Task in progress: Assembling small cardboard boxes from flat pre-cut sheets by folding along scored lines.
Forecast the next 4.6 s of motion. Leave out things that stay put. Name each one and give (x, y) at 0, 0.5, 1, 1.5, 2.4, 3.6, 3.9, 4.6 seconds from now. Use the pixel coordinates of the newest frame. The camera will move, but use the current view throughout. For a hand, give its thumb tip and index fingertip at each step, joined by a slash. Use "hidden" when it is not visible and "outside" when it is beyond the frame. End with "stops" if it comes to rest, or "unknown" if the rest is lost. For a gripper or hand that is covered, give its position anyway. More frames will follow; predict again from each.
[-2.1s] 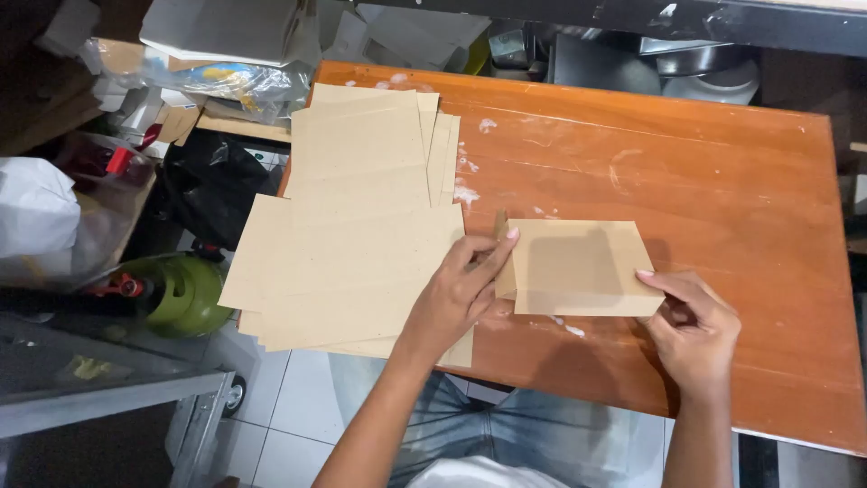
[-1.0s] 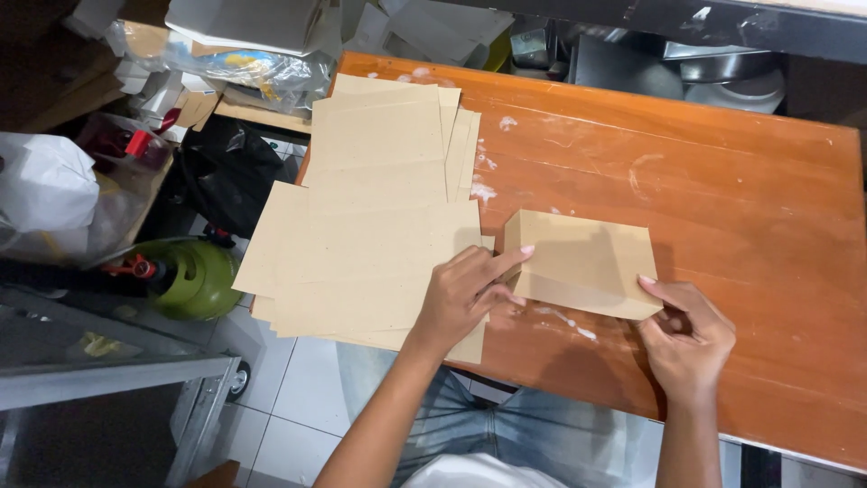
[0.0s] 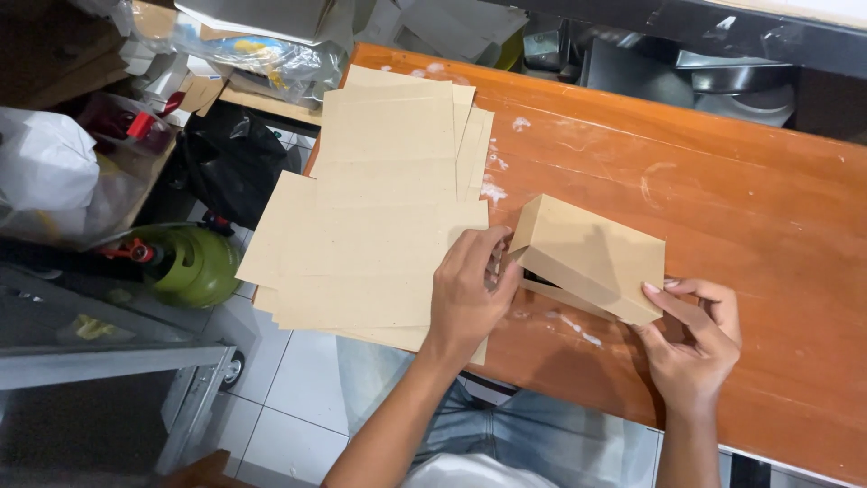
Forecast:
folded brown cardboard box: (589, 260) (588, 257) (585, 257) (581, 257) (581, 253) (581, 245) (589, 245) (599, 236)
left hand: (507, 261)/(509, 240) (499, 256)/(521, 231) (503, 264)/(512, 241) (510, 273)/(505, 244) (516, 272)/(491, 229) (515, 252)/(517, 222) (510, 258)/(521, 233) (536, 259)/(545, 239)
right hand: (642, 307)/(656, 290) (636, 304)/(649, 286) (638, 303)/(645, 290) (632, 302)/(649, 286) (636, 301)/(644, 288) (642, 301)/(636, 281) (637, 297)/(645, 275) (629, 294)/(652, 265)

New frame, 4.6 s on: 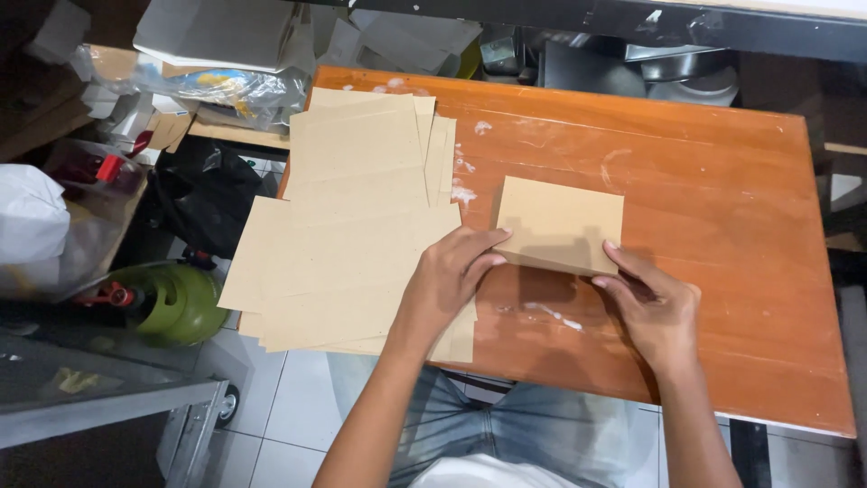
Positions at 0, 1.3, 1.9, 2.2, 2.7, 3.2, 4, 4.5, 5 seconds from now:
folded brown cardboard box: (559, 228) (565, 224) (567, 229) (561, 224) (604, 40) outside outside outside outside
left hand: (503, 256)/(511, 236) (537, 282)/(535, 170) (526, 295)/(507, 153) (469, 283)/(447, 189) (311, 323)/(295, 279) (277, 337)/(256, 294) (286, 336)/(270, 296) stops
right hand: (598, 280)/(615, 250) (571, 283)/(611, 177) (603, 302)/(654, 160) (594, 280)/(618, 170) (652, 118)/outside outside outside outside outside

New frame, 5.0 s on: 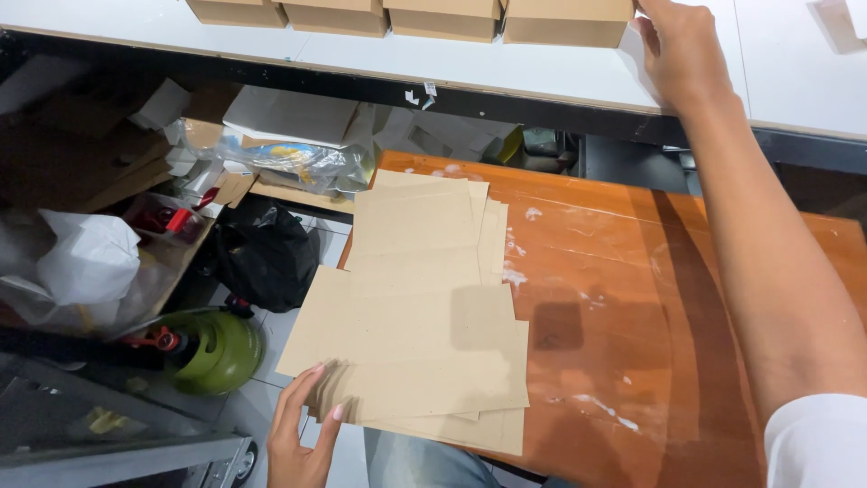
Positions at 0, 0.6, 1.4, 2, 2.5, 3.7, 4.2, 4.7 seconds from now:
folded brown cardboard box: (569, 16) (563, 19) outside hidden hidden hidden hidden hidden
flat T-shaped cardboard sheet: (408, 298) (408, 298) (408, 298) (466, 314) (591, 355) (680, 357) (674, 359) (671, 344)
left hand: (336, 405)/(325, 368) (340, 405)/(328, 370) (372, 413)/(349, 357) (382, 444)/(399, 424) (489, 469)/(505, 456) (484, 458)/(508, 406) (511, 472)/(534, 417) (527, 452)/(518, 375)
right hand: (642, 20)/(631, 7) (627, 15)/(636, 13) (724, 127)/(720, 111) (503, 473)/(511, 424) outside/(650, 454) outside/(726, 457) outside/(715, 463) (723, 460)/(723, 440)

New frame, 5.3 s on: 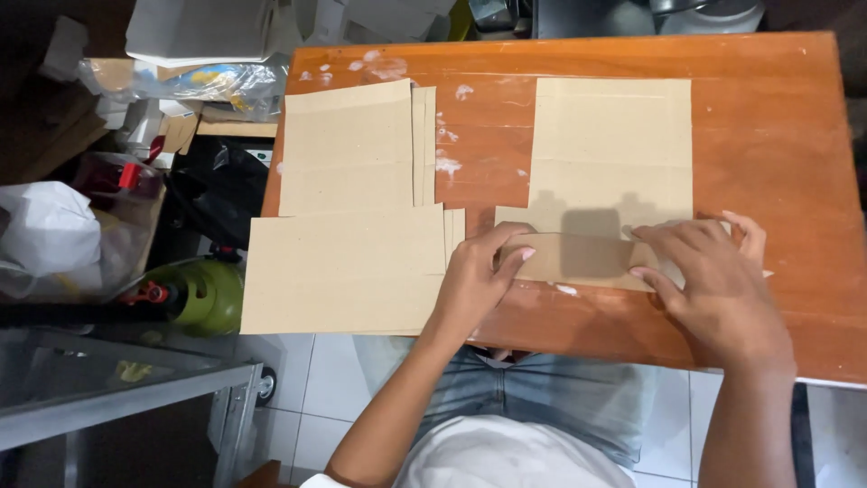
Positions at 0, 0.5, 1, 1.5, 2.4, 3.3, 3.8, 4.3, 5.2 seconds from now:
flat T-shaped cardboard sheet: (611, 194) (612, 192) (617, 190) (617, 189) (622, 187) (621, 182) (627, 185) (623, 184) (620, 178)
left hand: (528, 248)/(530, 238) (535, 259)/(547, 216) (536, 255)/(554, 225) (543, 254)/(549, 221) (546, 250)/(553, 224) stops
right hand: (636, 268)/(632, 239) (616, 274)/(613, 233) (534, 276)/(541, 212) (530, 275)/(550, 191) (542, 282)/(550, 198) (543, 306)/(539, 272) (549, 283)/(561, 284) (555, 271)/(570, 265) (598, 270)/(613, 281)

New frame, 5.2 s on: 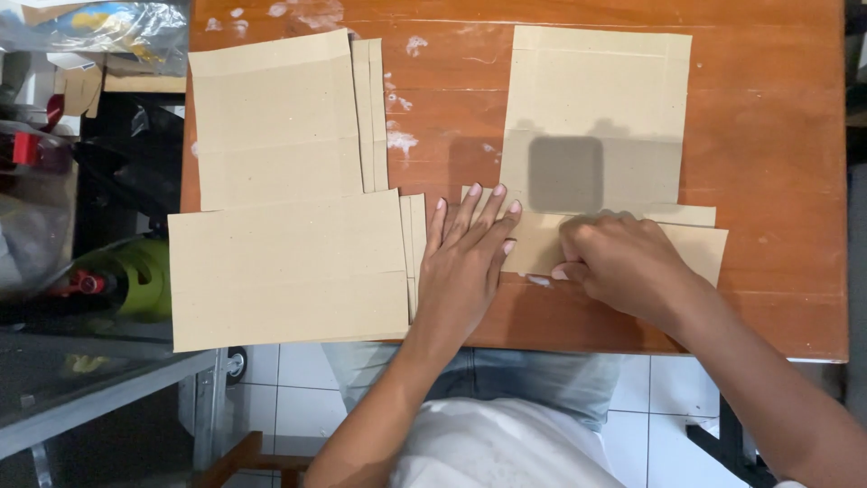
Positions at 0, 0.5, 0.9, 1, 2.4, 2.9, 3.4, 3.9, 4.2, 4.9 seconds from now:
flat T-shaped cardboard sheet: (593, 160) (593, 164) (593, 164) (591, 163) (559, 243) (555, 268) (548, 221) (542, 200) stops
left hand: (513, 242)/(519, 208) (510, 242)/(521, 210) (508, 240)/(521, 214) (508, 240)/(521, 214) (477, 387)/(516, 328) (453, 264)/(510, 250) (436, 240)/(483, 251) (478, 252)/(409, 155) (481, 250)/(487, 205) (479, 250)/(483, 209)
right hand: (567, 264)/(583, 276) (607, 274)/(641, 276) (637, 275)/(670, 287) (644, 279)/(677, 288) (621, 348)/(593, 338) (615, 371)/(596, 366) (663, 261)/(667, 278) (579, 182)/(613, 100) (585, 187)/(582, 135) (494, 268)/(526, 274)

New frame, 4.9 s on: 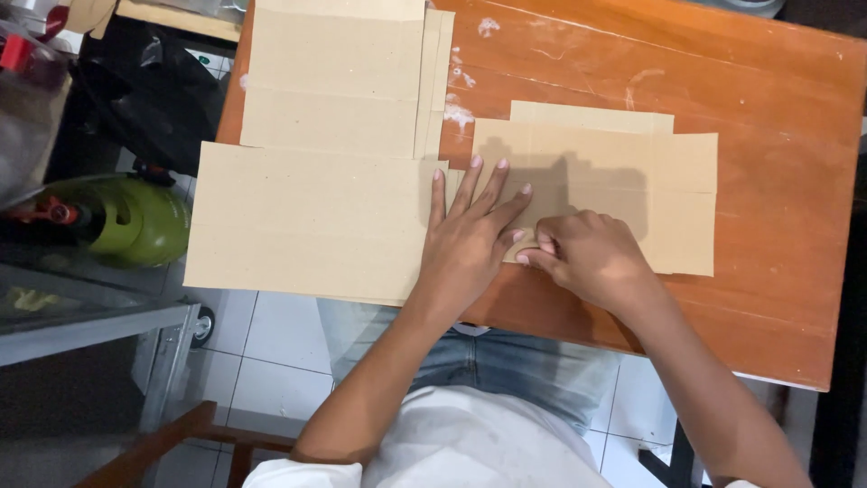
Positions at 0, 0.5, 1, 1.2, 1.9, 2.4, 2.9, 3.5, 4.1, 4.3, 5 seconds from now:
flat T-shaped cardboard sheet: (593, 192) (591, 188) (591, 188) (590, 188) (586, 189) (587, 190) (588, 192) (617, 213) (601, 246) (601, 253) (582, 215)
left hand: (522, 231)/(530, 194) (518, 237)/(530, 195) (511, 234)/(530, 192) (511, 231)/(531, 192) (509, 230)/(529, 194) (517, 225)/(535, 195) (518, 263)/(526, 197) (523, 270)/(441, 163) (465, 255)/(498, 243) (455, 324)/(500, 288) (555, 91)/(573, 39)
right hand: (526, 254)/(558, 264) (554, 260)/(589, 266) (583, 257)/(631, 268) (597, 262)/(645, 271) (638, 264)/(705, 266) (629, 233)/(637, 174) (595, 203)/(612, 117) (720, 260)/(726, 251) (655, 382)/(584, 324) (623, 389)/(586, 329) (618, 360)/(582, 286)

